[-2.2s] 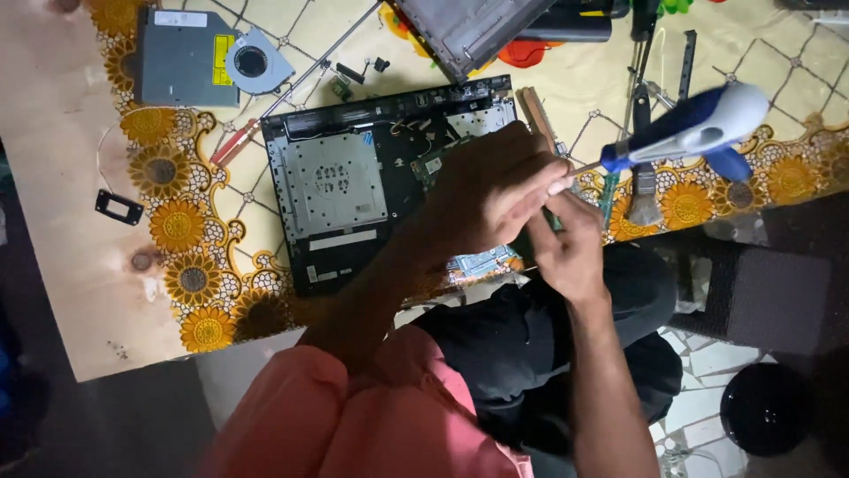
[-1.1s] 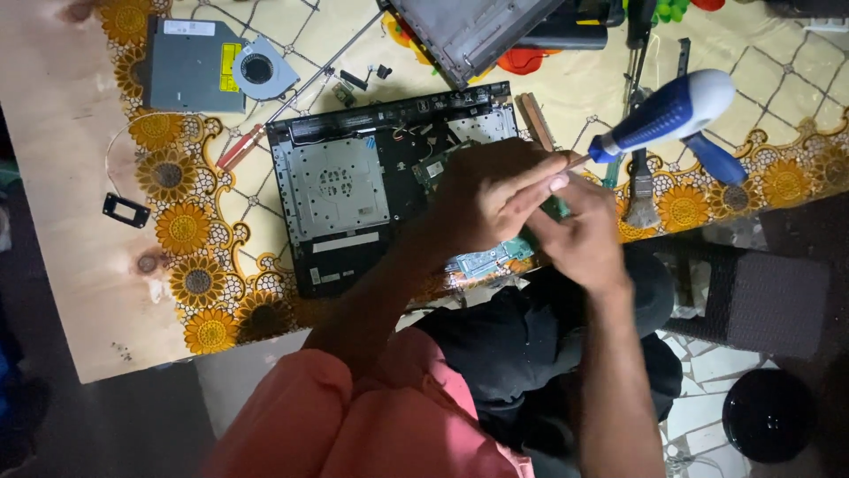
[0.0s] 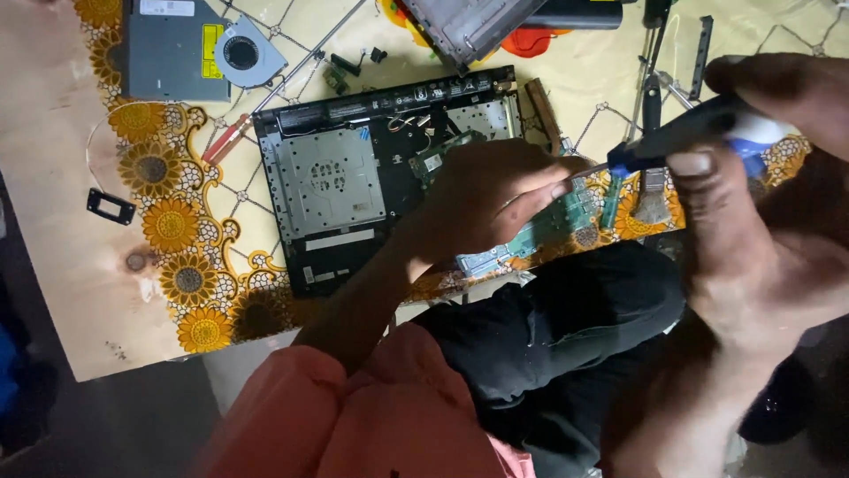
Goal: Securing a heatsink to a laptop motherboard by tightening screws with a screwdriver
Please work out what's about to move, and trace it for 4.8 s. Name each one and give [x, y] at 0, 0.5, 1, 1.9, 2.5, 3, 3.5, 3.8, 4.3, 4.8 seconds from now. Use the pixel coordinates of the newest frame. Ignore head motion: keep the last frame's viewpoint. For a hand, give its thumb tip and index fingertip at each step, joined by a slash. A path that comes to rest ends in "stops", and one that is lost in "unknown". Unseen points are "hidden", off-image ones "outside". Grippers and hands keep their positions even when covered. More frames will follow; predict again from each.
long screwdriver with blue and white handle: [643, 153] [639, 157] [553, 50] [722, 248] [731, 249] [726, 248] [768, 265] [788, 288] [780, 292] [770, 301]
left hand: [563, 186]/[583, 162] [553, 188]/[570, 170] [529, 172]/[544, 141] [302, 62]/[314, 38] [301, 46]/[309, 54] [294, 60]/[305, 58] [505, 196]/[521, 193] [546, 214]/[559, 205] [544, 212]/[552, 204] [540, 210]/[549, 202]
right hand: [695, 145]/[733, 151] [704, 151]/[745, 92] [553, 204]/[564, 198] [578, 229]/[565, 229] [576, 230]/[565, 232] [573, 227]/[565, 227] [613, 229]/[591, 220] [624, 235]/[612, 223] [617, 232]/[604, 221] [610, 232]/[601, 220]

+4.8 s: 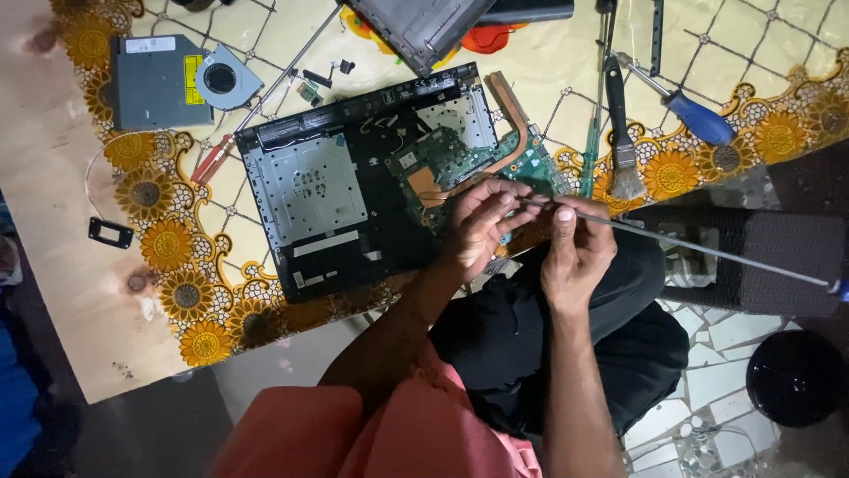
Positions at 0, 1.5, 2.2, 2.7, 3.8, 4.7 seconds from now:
long screwdriver with blue and white handle: [730, 256] [724, 242] [601, 58] [563, 52] [556, 54] [555, 54]
left hand: [510, 196]/[519, 188] [497, 188]/[512, 185] [469, 174]/[474, 154] [469, 162]/[480, 135] stops
right hand: [574, 208]/[565, 198] [579, 204]/[566, 198] [521, 169]/[504, 150] [624, 72]/outside [619, 47]/outside [591, 16]/outside

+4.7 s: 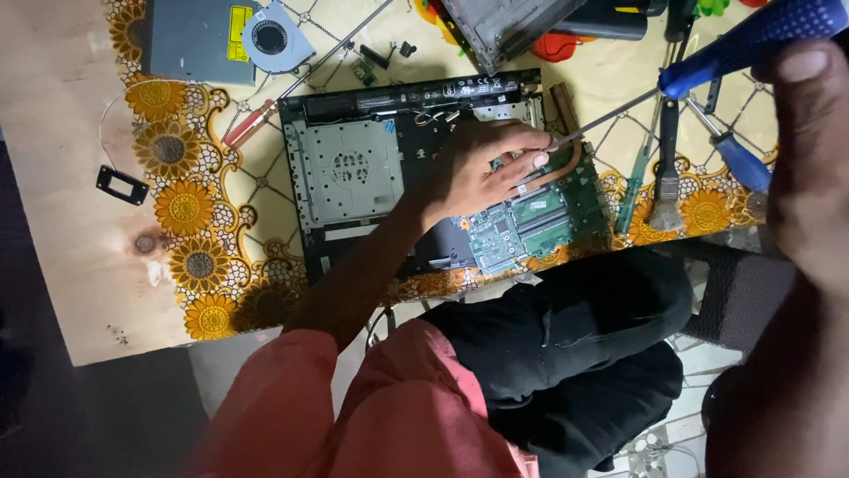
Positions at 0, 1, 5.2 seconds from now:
long screwdriver with blue and white handle: [670, 84] [597, 47] [640, 103]
left hand: [529, 174]/[542, 148] [502, 176]/[517, 157] [495, 172]/[515, 156]
right hand: [795, 65]/[739, 4] [788, 36]/[773, 77] unknown

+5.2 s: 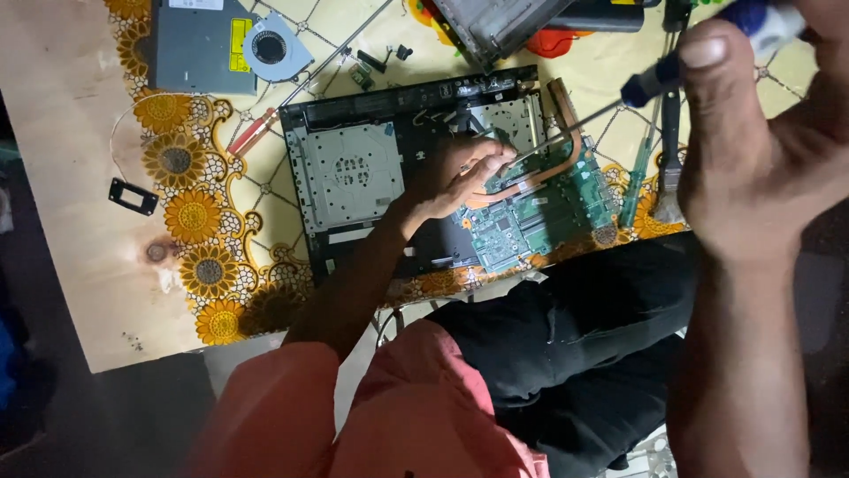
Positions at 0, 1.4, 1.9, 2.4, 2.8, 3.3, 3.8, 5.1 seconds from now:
long screwdriver with blue and white handle: [637, 93] [633, 100] [640, 98] [605, 105] [592, 260] [616, 352] [629, 327] [613, 323]
left hand: [493, 168]/[513, 152] [531, 158]/[522, 157] [534, 153]/[544, 140] [514, 161]/[525, 151] [340, 59]/[353, 29] [339, 54]/[346, 34] [324, 44]/[339, 40] [333, 34]/[344, 35]

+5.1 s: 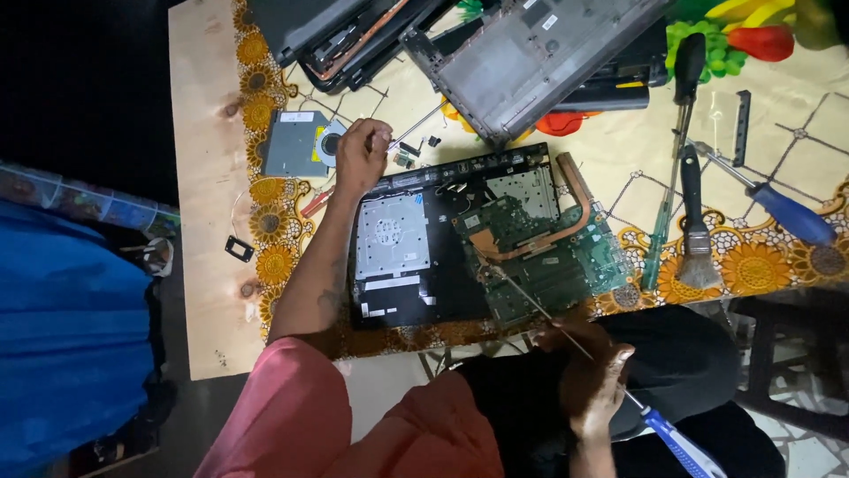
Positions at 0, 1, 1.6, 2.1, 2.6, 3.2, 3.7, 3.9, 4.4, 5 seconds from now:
long screwdriver with blue and white handle: [610, 381] [613, 383] [610, 377] [611, 381] [607, 378] [611, 381] [612, 380] [626, 382] [632, 385] [738, 354]
left hand: [380, 133]/[390, 133] [385, 141]/[395, 140] [380, 133]/[386, 137] [374, 134]/[382, 135] [367, 133]/[380, 131] [389, 145]/[394, 143] [382, 137]/[390, 140] [381, 133]/[386, 137] [380, 134]/[382, 136] [532, 304]/[528, 298]
right hand: [632, 351]/[557, 325] [621, 348]/[554, 325] [617, 346]/[572, 323] [589, 336]/[572, 316] [591, 336]/[572, 317] [590, 336]/[571, 318] [579, 332]/[578, 319] [584, 337]/[587, 324] [589, 336]/[588, 322] [701, 331]/[668, 325]

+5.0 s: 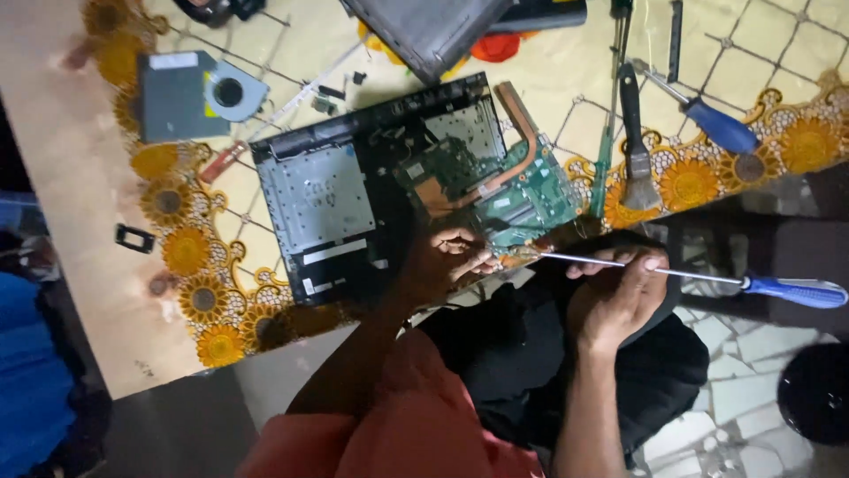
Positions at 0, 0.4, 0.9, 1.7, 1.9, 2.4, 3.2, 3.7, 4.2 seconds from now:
long screwdriver with blue and white handle: [690, 275] [680, 263] [680, 264] [677, 250] [667, 248] [669, 253] [664, 253] [694, 292] [694, 313]
left hand: [490, 254]/[485, 248] [473, 254]/[469, 245] [473, 249]/[469, 243] [475, 241]/[470, 236] [471, 241]/[463, 235] [468, 238]/[461, 233] [466, 240]/[468, 228] [501, 250]/[512, 236] [529, 264]/[539, 249]
right hand: [656, 258]/[625, 257] [648, 251]/[619, 251] [643, 249]/[616, 251] [604, 239]/[587, 240] [592, 238]/[573, 243] [598, 238]/[577, 240] [592, 242]/[574, 243] [660, 283]/[657, 277] [691, 314]/[683, 304]

